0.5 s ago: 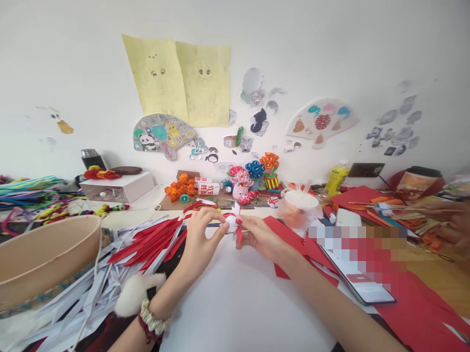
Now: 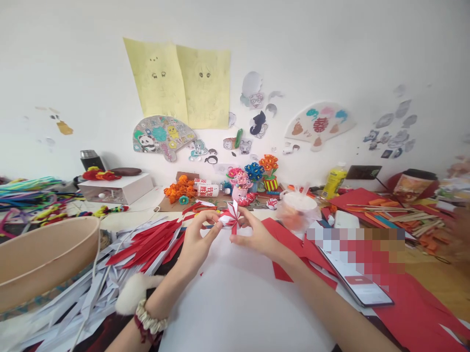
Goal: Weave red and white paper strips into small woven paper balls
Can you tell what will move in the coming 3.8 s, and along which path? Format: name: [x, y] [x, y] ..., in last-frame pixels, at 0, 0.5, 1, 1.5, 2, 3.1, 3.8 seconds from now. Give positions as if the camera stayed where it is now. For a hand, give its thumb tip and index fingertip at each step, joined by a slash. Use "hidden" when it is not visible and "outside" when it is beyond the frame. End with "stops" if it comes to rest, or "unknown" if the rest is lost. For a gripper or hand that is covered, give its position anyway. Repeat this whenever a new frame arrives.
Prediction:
left hand: [220, 222]/[220, 225] [224, 228]/[224, 219] [226, 229]/[225, 224] [223, 230]/[226, 229] [228, 235]/[228, 227] [218, 218]/[217, 220] [228, 229]/[225, 217]
right hand: [228, 238]/[231, 209] [227, 239]/[229, 211] [225, 247]/[226, 216] [224, 250]/[225, 217] [229, 237]/[231, 209] [235, 231]/[232, 215] [235, 227]/[221, 227]

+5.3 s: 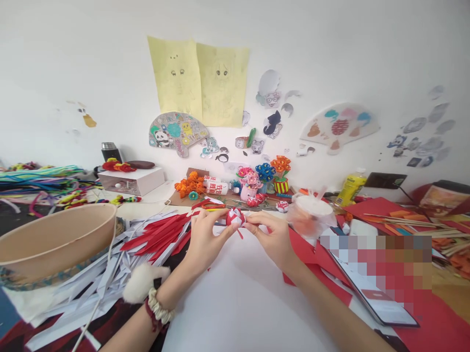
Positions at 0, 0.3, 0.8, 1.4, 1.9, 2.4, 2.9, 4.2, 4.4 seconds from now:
red and white woven paper ball with loose strip ends: [235, 218] [235, 219] [236, 219] [235, 222] [237, 229] [236, 227] [239, 231] [241, 231] [238, 228]
left hand: [238, 224]/[232, 214] [239, 225]/[235, 217] [240, 226]/[237, 218] [236, 228]/[237, 213] [238, 237]/[242, 221] [239, 234]/[239, 218] [240, 240]/[240, 224] [243, 237]/[241, 233] [237, 231]/[236, 231]
right hand: [246, 223]/[244, 225] [243, 224]/[243, 228] [243, 225]/[252, 227] [241, 226]/[246, 229] [241, 235]/[244, 239] [240, 229]/[245, 235] [246, 233]/[244, 242] [240, 232]/[246, 241] [239, 232]/[237, 235]

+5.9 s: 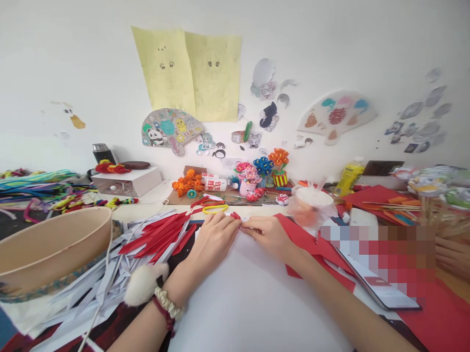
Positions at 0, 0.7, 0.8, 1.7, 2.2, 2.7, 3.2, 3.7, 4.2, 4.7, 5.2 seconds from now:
red and white woven paper ball with loose strip ends: [237, 219] [237, 216] [235, 218] [237, 215] [233, 218] [236, 217] [236, 223] [238, 228] [241, 227] [237, 223] [232, 228]
left hand: [238, 230]/[242, 226] [236, 229]/[244, 223] [236, 229]/[244, 223] [235, 227]/[243, 224] [236, 226]/[241, 226] [237, 227]/[240, 228] [238, 236]/[236, 237] [238, 236]/[237, 240] [238, 227]/[236, 233] [236, 220]/[235, 229] [232, 221]/[231, 229]
right hand: [242, 228]/[239, 235] [240, 226]/[238, 232] [240, 226]/[237, 232] [239, 226]/[238, 228] [244, 225]/[238, 226] [247, 225]/[235, 230] [246, 231]/[243, 239] [247, 233]/[240, 240] [246, 226]/[246, 232] [239, 226]/[242, 227] [240, 229]/[241, 235]

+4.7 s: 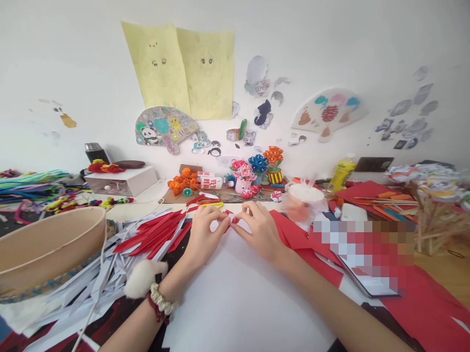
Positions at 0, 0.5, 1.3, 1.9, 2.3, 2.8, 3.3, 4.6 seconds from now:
left hand: [230, 217]/[229, 225] [226, 218]/[226, 226] [225, 216]/[224, 224] [222, 216]/[224, 222] [220, 211]/[222, 217] [224, 222]/[223, 213] [232, 232]/[226, 214] [227, 230]/[225, 211]
right hand: [233, 222]/[236, 224] [234, 225]/[235, 232] [235, 225]/[236, 232] [235, 225]/[235, 231] [237, 224]/[238, 230] [238, 227]/[236, 234] [237, 232]/[235, 236] [233, 235]/[236, 239]

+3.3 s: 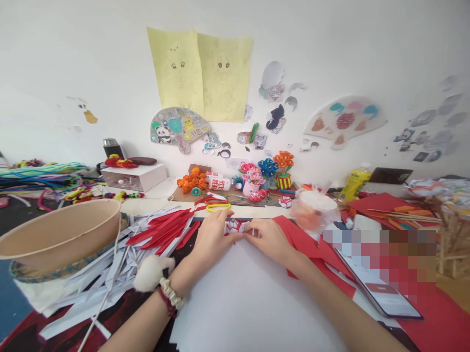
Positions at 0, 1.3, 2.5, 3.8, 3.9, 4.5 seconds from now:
left hand: [240, 233]/[235, 215] [235, 231]/[234, 212] [234, 227]/[237, 210] [242, 230]/[242, 229] [241, 229]/[241, 229] [238, 224]/[240, 226]
right hand: [245, 234]/[243, 238] [241, 237]/[244, 241] [242, 235]/[245, 241] [248, 230]/[250, 236] [249, 230]/[250, 236] [242, 228]/[242, 226]

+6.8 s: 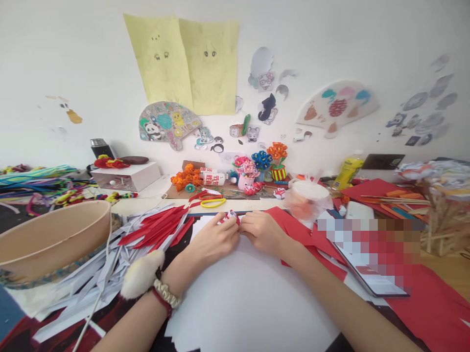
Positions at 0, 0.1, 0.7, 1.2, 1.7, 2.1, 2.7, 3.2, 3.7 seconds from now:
red and white woven paper ball with loose strip ends: [231, 219] [232, 219] [234, 222] [241, 223] [235, 218] [234, 222] [230, 225] [236, 216] [240, 217]
left hand: [238, 235]/[232, 239] [238, 235]/[232, 239] [230, 222]/[232, 225] [238, 221]/[238, 225] [235, 215]/[234, 221] [232, 216]/[231, 222] [230, 213]/[227, 219] [234, 213]/[233, 220] [238, 221]/[239, 221]
right hand: [242, 228]/[244, 238] [242, 228]/[244, 238] [240, 223]/[241, 230] [247, 218]/[242, 225] [238, 220]/[240, 226] [241, 222]/[244, 234] [239, 226]/[241, 235] [244, 202]/[232, 211] [242, 205]/[233, 207]

